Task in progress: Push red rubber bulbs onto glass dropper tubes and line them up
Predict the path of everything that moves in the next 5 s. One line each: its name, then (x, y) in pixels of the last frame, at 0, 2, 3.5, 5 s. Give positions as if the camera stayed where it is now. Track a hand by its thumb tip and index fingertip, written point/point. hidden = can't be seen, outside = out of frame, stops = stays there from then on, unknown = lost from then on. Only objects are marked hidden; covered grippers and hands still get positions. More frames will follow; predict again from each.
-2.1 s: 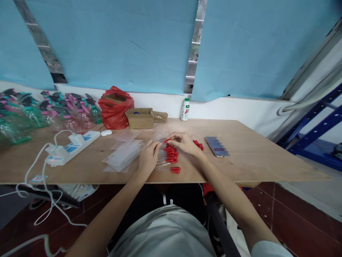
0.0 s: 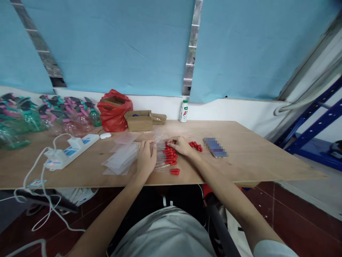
left hand: (155, 145)/(156, 144) (158, 148)/(161, 150) (158, 148)/(161, 150) (156, 147)/(158, 147)

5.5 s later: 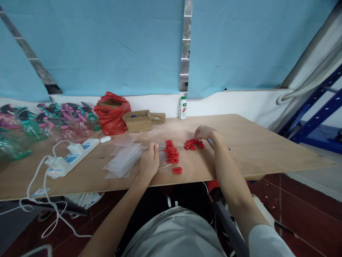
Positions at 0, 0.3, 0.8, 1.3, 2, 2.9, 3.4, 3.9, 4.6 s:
red rubber bulb: hidden (195, 138) (182, 128) (161, 140) (164, 143) stops
right hand: (198, 139)/(196, 139) (197, 138)/(194, 137) (182, 131)/(180, 128) (162, 144)/(161, 142) (162, 145)/(161, 143) (162, 144)/(161, 144) (161, 143)/(160, 143) (163, 144)/(161, 144) (164, 145)/(163, 146)

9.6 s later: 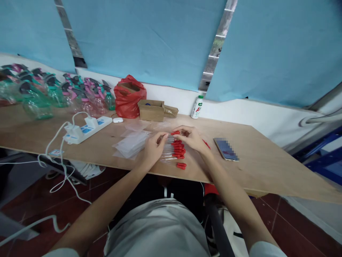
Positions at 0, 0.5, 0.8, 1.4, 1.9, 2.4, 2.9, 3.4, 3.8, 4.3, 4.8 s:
left hand: (167, 136)/(169, 135) (168, 137)/(170, 137) (168, 137)/(171, 137) (168, 137)/(170, 137) (167, 136)/(169, 136) (166, 136)/(168, 135) (166, 136)/(169, 135) (167, 136)/(170, 135) (167, 135)/(169, 134) (146, 124)/(159, 123) (146, 125)/(151, 135)

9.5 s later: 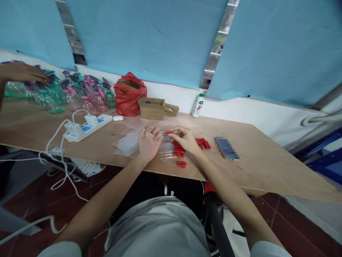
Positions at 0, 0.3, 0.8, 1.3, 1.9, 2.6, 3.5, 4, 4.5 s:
red rubber bulb: (169, 133) (168, 134) (168, 134) (168, 134) (168, 134) (167, 134) (169, 132) (171, 131) (176, 127)
clear glass dropper tube: (163, 133) (162, 134) (163, 134) (163, 134) (162, 134) (162, 134) (163, 133) (165, 131) (169, 127)
left hand: (146, 126)/(149, 133) (145, 126)/(150, 134) (146, 126)/(149, 134) (146, 125)/(150, 134) (147, 125)/(151, 134) (147, 126)/(151, 134) (147, 125)/(152, 132) (154, 125)/(155, 133) (154, 126)/(157, 126)
right hand: (169, 136)/(168, 133) (168, 137)/(169, 136) (168, 138)/(169, 137) (168, 138)/(169, 137) (168, 138)/(168, 137) (168, 139)/(168, 137) (169, 136)/(169, 133) (172, 132)/(172, 132) (176, 128)/(176, 128)

